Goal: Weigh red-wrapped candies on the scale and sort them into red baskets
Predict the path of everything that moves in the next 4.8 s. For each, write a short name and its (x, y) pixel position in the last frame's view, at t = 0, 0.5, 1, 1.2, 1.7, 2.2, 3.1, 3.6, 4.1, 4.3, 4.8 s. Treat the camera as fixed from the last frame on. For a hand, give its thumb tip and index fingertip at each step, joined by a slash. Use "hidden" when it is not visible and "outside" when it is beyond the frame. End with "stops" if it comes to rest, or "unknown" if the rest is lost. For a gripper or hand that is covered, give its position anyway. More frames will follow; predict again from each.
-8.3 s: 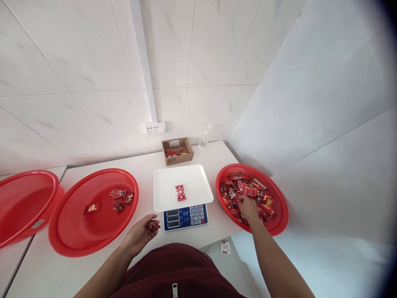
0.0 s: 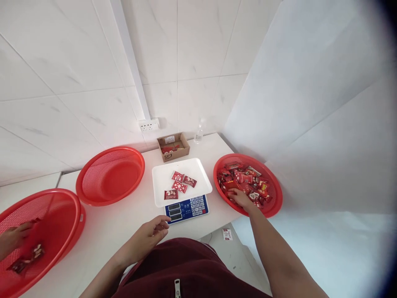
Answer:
red plastic basket: (110, 175) (110, 175) (110, 175) (110, 175) (110, 175) (110, 175) (114, 189) (119, 202) stops
dark red candy packet: (171, 195) (171, 195) (171, 195) (171, 195) (169, 184) (167, 184) (167, 184) (170, 180) (173, 169) (137, 182) hidden
red and white candy packet: (178, 176) (178, 176) (178, 176) (178, 176) (178, 176) (178, 176) (178, 176) (176, 175) (178, 166) (143, 178) hidden
dark red candy packet: (190, 181) (190, 181) (190, 181) (190, 181) (190, 181) (190, 181) (190, 181) (184, 176) (178, 170) (143, 185) hidden
small orange-red candy: hidden hidden (192, 181) (185, 183) hidden hidden hidden hidden hidden (182, 186) (186, 186)
left hand: (168, 228)/(172, 222) (168, 230)/(173, 223) (158, 236)/(163, 226) (155, 237)/(161, 228) (139, 244)/(147, 234) (124, 230)/(127, 213) (121, 231)/(124, 215) (109, 247)/(116, 237) (115, 247)/(120, 233) (115, 246)/(121, 232) (123, 243)/(128, 228)
right hand: (228, 193)/(227, 192) (234, 179)/(234, 179) (192, 181)/(191, 176) (184, 185)/(187, 174) (168, 187)/(170, 178) (207, 215)/(210, 211) (176, 199)/(180, 189) (169, 185)/(170, 175) (168, 169)/(172, 165) (137, 181)/(140, 171) (186, 187)/(182, 184)

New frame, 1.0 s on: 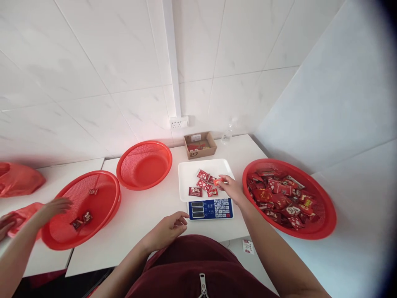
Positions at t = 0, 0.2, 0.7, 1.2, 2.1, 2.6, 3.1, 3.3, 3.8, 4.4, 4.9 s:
red plastic basket: (145, 165) (145, 165) (145, 165) (145, 165) (146, 178) (148, 189) (149, 189) (148, 188) (148, 189) (143, 180) (145, 176)
dark red candy packet: (195, 191) (195, 191) (194, 181) (192, 180) (192, 180) (196, 177) (199, 166) (167, 174) hidden hidden hidden
red and white candy packet: (203, 175) (203, 175) (203, 175) (203, 175) (203, 175) (199, 173) (203, 164) (169, 171) hidden hidden hidden
dark red candy packet: (213, 180) (213, 180) (213, 180) (213, 180) (213, 180) (208, 174) (203, 168) (170, 178) hidden hidden hidden
small orange-red candy: (220, 180) (212, 182) hidden hidden hidden hidden hidden (209, 184) (211, 185) (154, 177) (154, 177)
left hand: (186, 227)/(190, 219) (183, 227)/(187, 220) (168, 230)/(174, 222) (153, 215)/(156, 200) (149, 215)/(152, 202) (139, 226)/(145, 219) (144, 228)/(148, 217) (145, 227)/(149, 216) (151, 226)/(155, 214) (152, 205)/(154, 203) (181, 200)/(181, 193)
right hand: (219, 180)/(217, 176) (209, 184)/(213, 173) (193, 183)/(195, 175) (233, 218)/(235, 215) (201, 196)/(205, 187) (193, 181)/(195, 172) (195, 165)/(199, 163) (167, 172)/(169, 164) (211, 186)/(207, 183) (209, 188)/(209, 181) (270, 212)/(278, 199)

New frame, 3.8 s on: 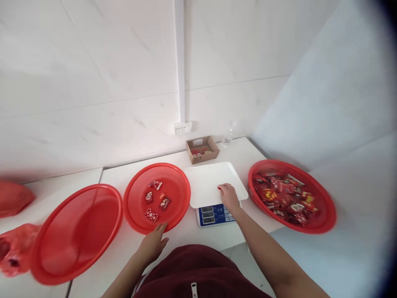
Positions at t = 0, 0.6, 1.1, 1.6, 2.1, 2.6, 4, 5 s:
red plastic basket: (157, 198) (151, 189) (152, 185) stops
small orange-red candy: (221, 189) (160, 185) stops
bunch of red candy packets: hidden hidden hidden hidden hidden hidden (219, 203) (183, 225)
left hand: (165, 238)/(167, 224) (164, 215)/(164, 212) (196, 207)/(193, 200) (290, 215)/(291, 206) (294, 221)/(288, 210) (293, 198)/(291, 200) (228, 194)/(232, 198) (184, 216)/(187, 219)
right hand: (221, 189)/(216, 187) (221, 192)/(220, 185) (279, 211)/(284, 197) (303, 204)/(296, 196) (293, 206)/(289, 195) (296, 202)/(290, 195) (304, 200)/(299, 200) (226, 192)/(228, 189)

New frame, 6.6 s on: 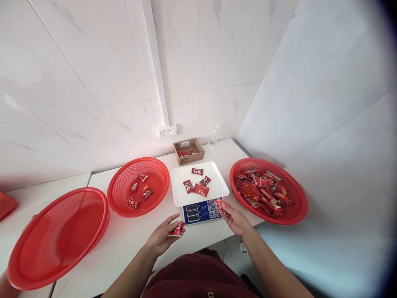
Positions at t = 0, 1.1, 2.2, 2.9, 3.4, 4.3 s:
red plastic basket: (138, 187) (138, 187) (107, 259) (14, 270) stops
red plastic basket: (59, 238) (59, 238) (59, 238) (128, 186) (142, 201) (143, 213)
red candy with white dots: (220, 205) (214, 187) (214, 187) (208, 187) (205, 187) (154, 205)
plain red candy packet: (201, 190) (201, 190) (201, 190) (201, 190) (202, 189) (131, 207)
bunch of red candy packets: (177, 229) (197, 180) (197, 180) (197, 180) (197, 180) hidden
left hand: (179, 221)/(178, 215) (160, 208)/(158, 199) (98, 216)/(105, 206) (146, 206)/(149, 198) (144, 236)/(153, 228) (134, 259)/(150, 243)
right hand: (221, 203)/(221, 200) (223, 224)/(222, 221) (214, 224)/(211, 221) (198, 193)/(203, 180) (205, 188)/(205, 178) (186, 183)/(190, 172)

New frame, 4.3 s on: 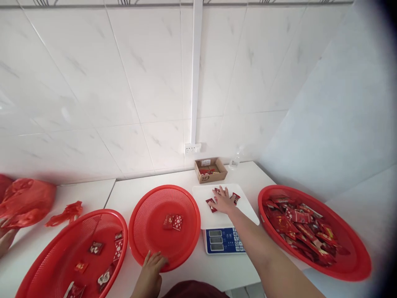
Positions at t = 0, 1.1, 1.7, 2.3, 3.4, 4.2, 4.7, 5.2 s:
red plastic basket: (165, 228) (165, 226) (162, 219) (155, 199) stops
small dark red candy: (234, 198) (234, 198) (209, 199) hidden hidden hidden hidden hidden
handful of red candies: hidden hidden hidden hidden hidden (318, 235) (299, 222) (251, 207)
handful of red candies: hidden hidden hidden hidden (328, 227) (343, 228) (337, 224) (334, 229)
left hand: (153, 281)/(171, 265) (160, 273)/(174, 262) (163, 258)/(170, 250) (190, 226)/(188, 220) (315, 233)/(305, 226) (332, 228)/(319, 224) (301, 214)/(298, 214) (250, 202)/(249, 203)
right hand: (210, 202)/(213, 191) (195, 188)/(194, 181) (207, 204)/(206, 193) (289, 230)/(284, 224) (321, 229)/(311, 218) (343, 228)/(323, 217) (334, 223)/(323, 219) (326, 229)/(322, 225)

